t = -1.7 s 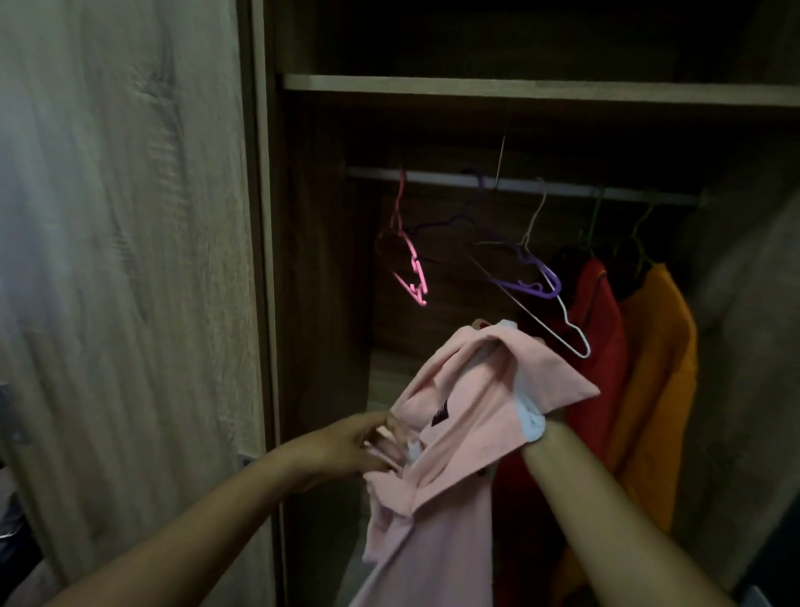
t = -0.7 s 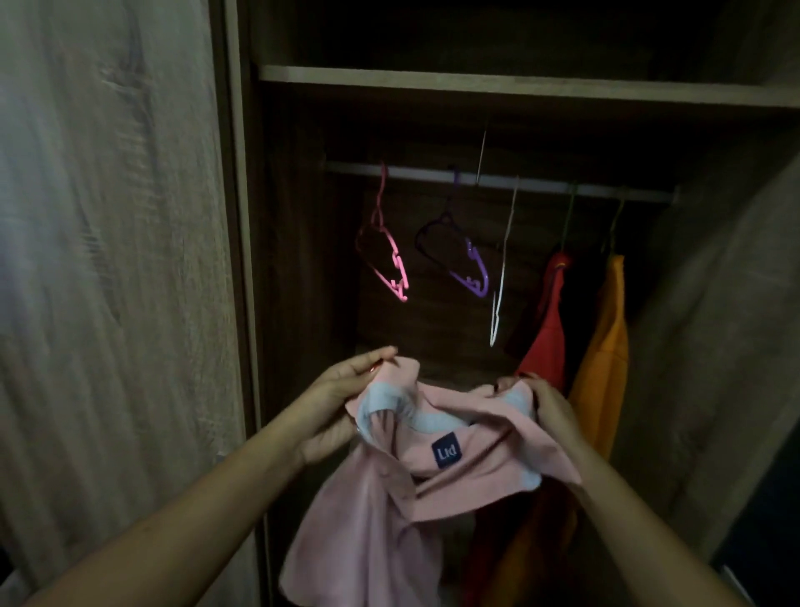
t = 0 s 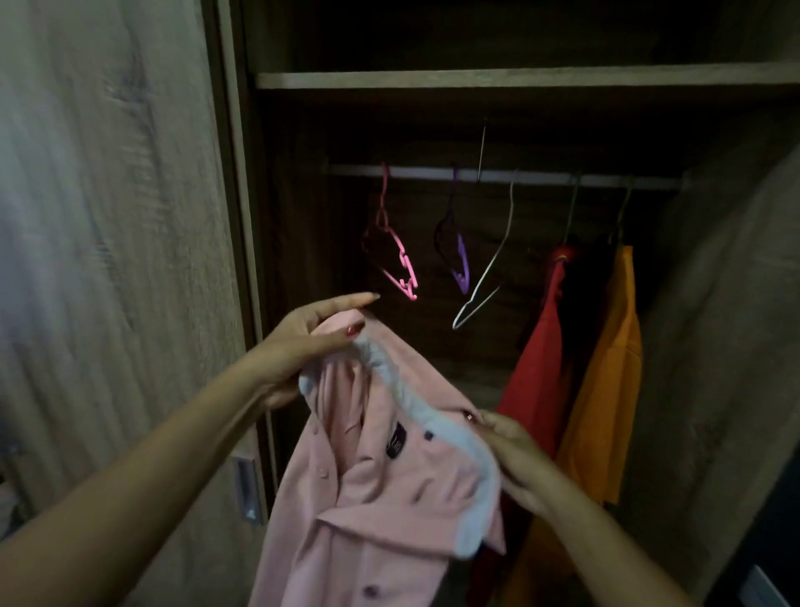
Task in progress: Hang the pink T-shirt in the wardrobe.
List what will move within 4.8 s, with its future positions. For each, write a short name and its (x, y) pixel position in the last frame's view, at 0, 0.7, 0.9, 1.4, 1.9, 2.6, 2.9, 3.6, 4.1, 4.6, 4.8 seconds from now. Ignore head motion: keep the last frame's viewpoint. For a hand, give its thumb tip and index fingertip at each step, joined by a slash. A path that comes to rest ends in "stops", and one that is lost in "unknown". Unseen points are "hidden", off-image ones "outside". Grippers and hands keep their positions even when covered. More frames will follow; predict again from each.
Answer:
pink collared T-shirt: (375, 482) (412, 488) (405, 497) (404, 489) (388, 470) (366, 431) (354, 424) (380, 457) (419, 484) (422, 502) (407, 501)
white wire hanger: (491, 278) (491, 278) (491, 278) (491, 278) (491, 278) (491, 278) (446, 249) (512, 385) (529, 333) (456, 409) (459, 419)
left hand: (366, 344)/(374, 310) (333, 377)/(325, 379) (352, 389)/(357, 357) (348, 399)/(354, 363) (346, 360)/(364, 326) (338, 333)/(355, 286) (329, 339)/(346, 295) (373, 360)/(392, 318) (410, 378)/(435, 337) (359, 362)/(399, 323) (352, 366)/(393, 336)
right hand: (464, 422)/(450, 418) (492, 368)/(477, 366) (491, 369)/(472, 378) (488, 370)/(470, 376) (466, 415)/(464, 394) (473, 281)/(462, 258) (467, 279)/(467, 282) (547, 352)/(551, 332) (606, 327)/(588, 330) (516, 397)/(517, 416) (505, 402)/(509, 423)

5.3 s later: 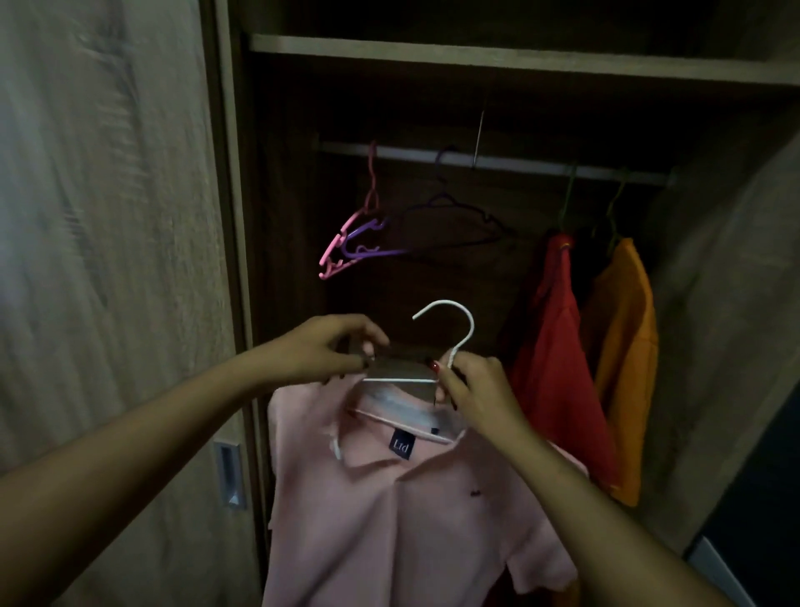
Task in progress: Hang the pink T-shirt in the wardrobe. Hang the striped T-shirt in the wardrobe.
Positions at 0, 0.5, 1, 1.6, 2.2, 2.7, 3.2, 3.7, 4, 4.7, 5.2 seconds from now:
pink collared T-shirt: (406, 513) (422, 506) (429, 511) (461, 446) (495, 377) (461, 386) (414, 394) stops
white wire hanger: (431, 386) (429, 389) (440, 372) (434, 296) (520, 183) (512, 226) hidden hidden hidden hidden hidden
left hand: (364, 364)/(387, 344) (360, 351)/(367, 358) (357, 369)/(359, 378) (364, 311)/(376, 309) (435, 290)/(441, 271) (427, 315)/(437, 300) (199, 429)/(218, 408) outside outside outside outside
right hand: (441, 358)/(444, 383) (434, 364)/(444, 387) (441, 341)/(434, 353) (543, 339)/(533, 346) (516, 228)/(497, 244) (494, 282)/(486, 278) (281, 386)/(271, 377) outside outside outside outside

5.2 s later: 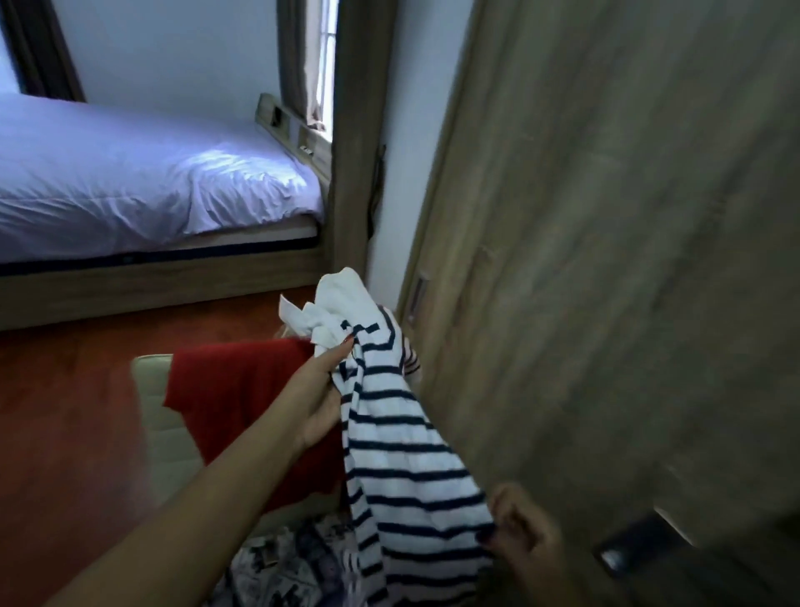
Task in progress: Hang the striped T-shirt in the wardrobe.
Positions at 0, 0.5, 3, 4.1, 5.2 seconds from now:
black and white striped T-shirt: (394, 451) outside outside outside outside
left hand: (359, 337)/(374, 329) outside outside outside outside
right hand: (463, 521)/(495, 531) outside outside outside outside

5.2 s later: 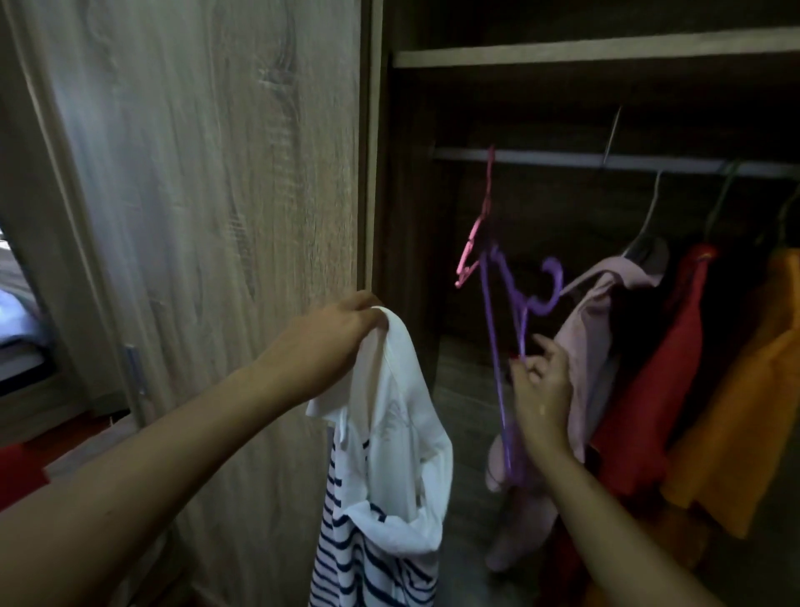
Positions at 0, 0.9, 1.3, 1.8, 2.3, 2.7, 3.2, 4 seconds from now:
black and white striped T-shirt: (381, 488) (384, 494) (412, 517) (405, 539) (422, 501) (503, 482) (569, 383) (492, 368)
purple plastic hanger: (510, 357) (415, 392) (441, 414) (428, 404) (426, 363) (498, 324) (560, 211) (559, 196)
left hand: (366, 335)/(389, 311) (346, 311)/(368, 303) (320, 388)/(353, 363) (356, 378)/(368, 365) (339, 348)/(350, 348) (418, 308)/(427, 306) (479, 309)/(468, 278) (409, 312)/(420, 289)
right hand: (517, 359)/(525, 342) (454, 365)/(435, 407) (460, 395)/(471, 432) (434, 367)/(437, 399) (516, 390)/(509, 378) (616, 375)/(584, 369) (584, 239)/(585, 242) (529, 246)/(525, 258)

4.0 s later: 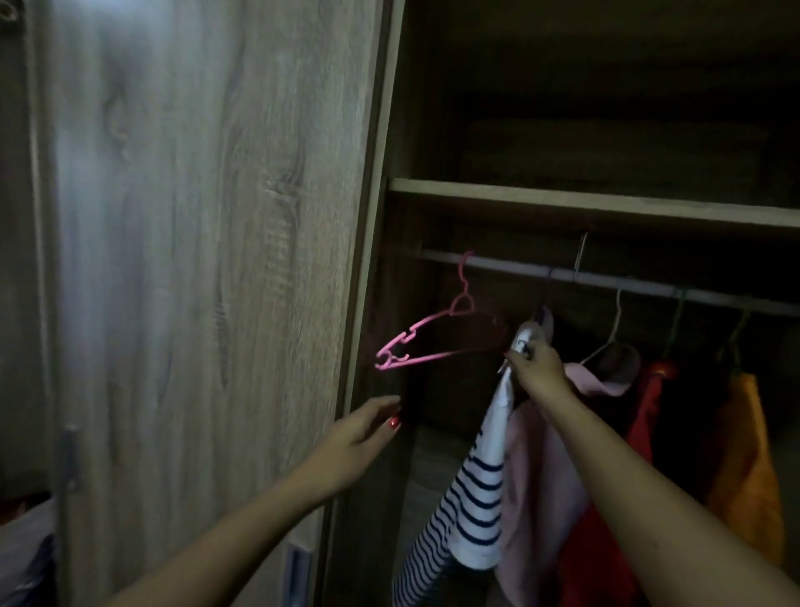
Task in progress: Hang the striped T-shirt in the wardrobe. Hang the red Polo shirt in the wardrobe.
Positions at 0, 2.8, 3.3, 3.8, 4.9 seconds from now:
black and white striped T-shirt: (475, 482) (551, 490) stops
purple plastic hanger: (540, 313) hidden (541, 360) stops
red polo shirt with white trim: hidden outside outside outside (300, 597)
left hand: (393, 423)/(406, 398) outside outside (329, 508)/(342, 477) (309, 392)/(333, 369)
right hand: (512, 354)/(509, 366) outside outside/(403, 550) (387, 606)/(400, 550) (430, 314)/(438, 300)

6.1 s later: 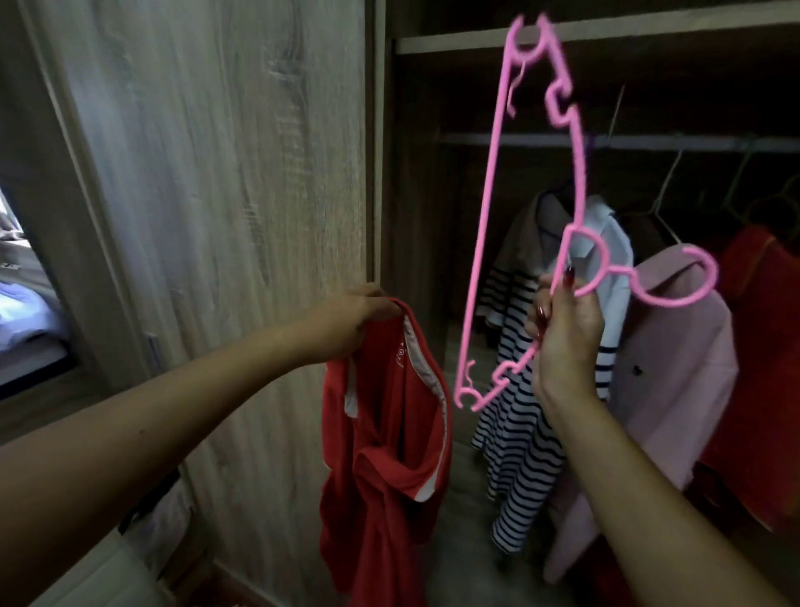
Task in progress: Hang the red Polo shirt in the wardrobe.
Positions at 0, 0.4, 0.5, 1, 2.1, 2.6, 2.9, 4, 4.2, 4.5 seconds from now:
red polo shirt with white trim: (381, 457) (406, 443) (399, 439) (408, 467) (403, 492) (437, 502) (455, 486) (548, 343) (516, 332) (503, 345)
pink plastic hanger: (538, 238) (432, 315) (446, 373) (455, 353) (434, 400) (437, 378) (447, 348) (535, 171) (527, 173) (512, 190)
left hand: (359, 320)/(398, 306) (345, 307)/(390, 293) (338, 306)/(383, 288) (332, 351)/(380, 328) (371, 374)/(398, 371) (366, 370)/(363, 382) (366, 343)/(369, 350) (440, 242)/(445, 211) (409, 247)/(415, 220) (390, 256)/(397, 234)
right hand: (559, 275)/(544, 278) (474, 348)/(462, 352) (480, 375)/(469, 378) (508, 364)/(504, 379) (451, 381)/(451, 380) (447, 343)/(457, 366) (519, 358)/(519, 361) (571, 193)/(568, 200) (547, 197)/(546, 206) (531, 227)/(532, 237)

